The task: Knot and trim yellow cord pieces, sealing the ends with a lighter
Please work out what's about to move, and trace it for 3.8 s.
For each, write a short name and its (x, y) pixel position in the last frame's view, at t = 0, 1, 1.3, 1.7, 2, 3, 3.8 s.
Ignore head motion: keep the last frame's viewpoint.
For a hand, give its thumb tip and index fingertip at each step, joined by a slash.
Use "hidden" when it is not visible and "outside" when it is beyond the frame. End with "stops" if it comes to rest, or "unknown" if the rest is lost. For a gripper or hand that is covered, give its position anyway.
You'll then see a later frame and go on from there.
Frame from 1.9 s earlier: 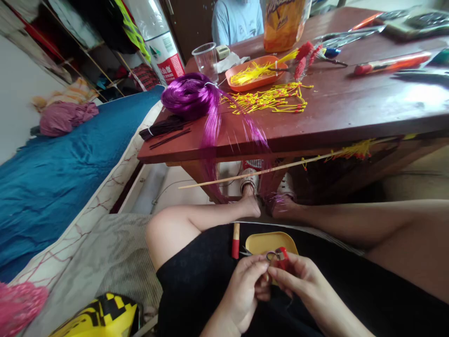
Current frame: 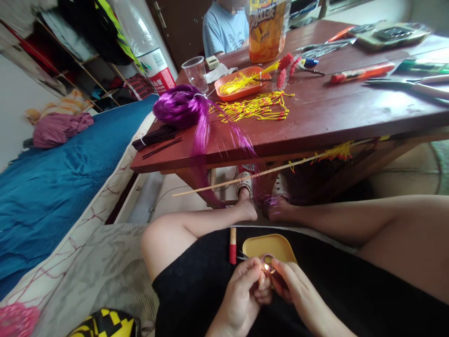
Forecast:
red lighter: (274, 273) (274, 273) (267, 260) (261, 249) (264, 253) hidden (265, 253)
left hand: (261, 264)/(258, 285) (261, 267)/(258, 285) (259, 268)/(258, 288) (256, 268)/(263, 282) (252, 265)/(257, 280) (260, 263)/(261, 285) (271, 261)/(269, 265)

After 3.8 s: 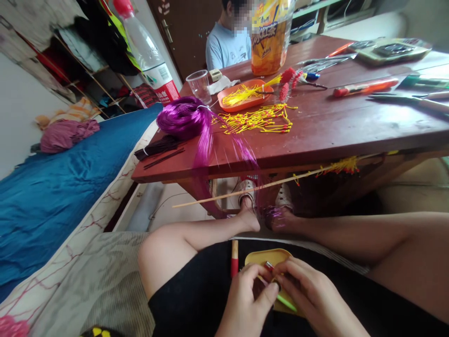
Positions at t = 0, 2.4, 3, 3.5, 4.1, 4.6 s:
short yellow cord piece: (272, 282) (236, 193) hidden hidden hidden hidden
left hand: (276, 282)/(275, 285) (240, 195)/(237, 194) (316, 177)/(309, 174) (250, 228)/(246, 227) (248, 241)/(245, 238) (255, 247)/(251, 241)

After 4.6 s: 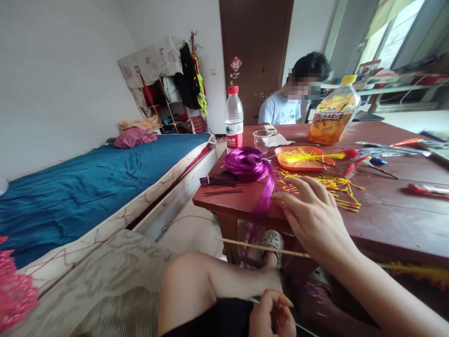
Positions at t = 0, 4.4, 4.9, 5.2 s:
left hand: (297, 321)/(291, 309) outside/(294, 319) outside outside

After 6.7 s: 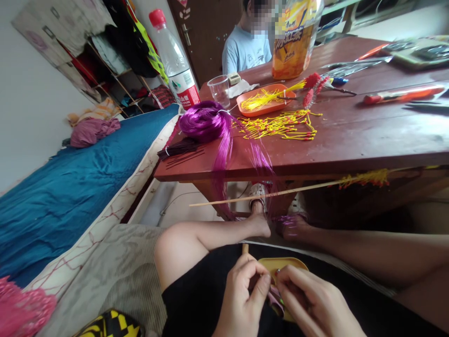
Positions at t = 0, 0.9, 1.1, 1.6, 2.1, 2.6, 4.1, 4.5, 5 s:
left hand: (271, 271)/(272, 287) (273, 275)/(272, 297) (273, 275)/(271, 297) (275, 271)/(271, 297) (272, 269)/(269, 291) (276, 270)/(270, 297) (269, 268)/(273, 287) (270, 269)/(273, 287) (270, 270)/(274, 294)
right hand: (277, 283)/(282, 303) (276, 281)/(286, 304) (276, 281)/(285, 305) (275, 286)/(282, 308) (276, 284)/(280, 303) (275, 284)/(286, 307) (278, 280)/(277, 295) stops

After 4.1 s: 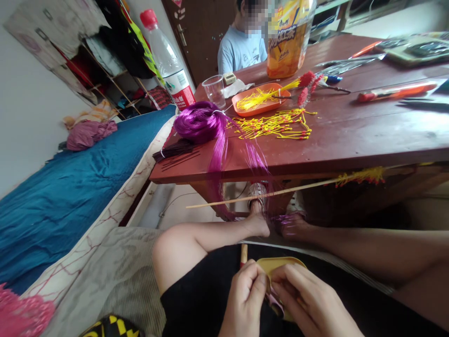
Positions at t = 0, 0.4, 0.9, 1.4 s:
short yellow cord piece: (269, 278) (270, 278) (271, 278) (253, 279)
left hand: (267, 269)/(272, 288) (267, 270)/(272, 288) (268, 271)/(273, 296) (252, 270)/(253, 286)
right hand: (276, 281)/(275, 297) (272, 281)/(278, 299) (270, 277)/(278, 296) (282, 291)/(278, 296)

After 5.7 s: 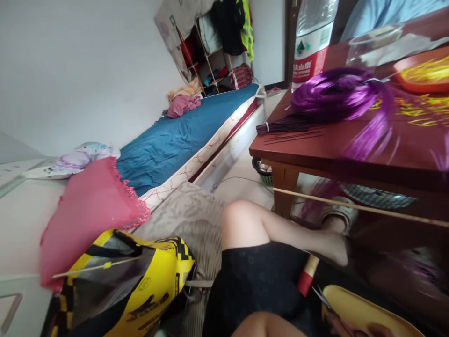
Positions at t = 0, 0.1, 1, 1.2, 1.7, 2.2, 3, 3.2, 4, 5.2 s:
red lighter: hidden hidden hidden (431, 324) (431, 324) (431, 324) (431, 324) (431, 324) outside outside

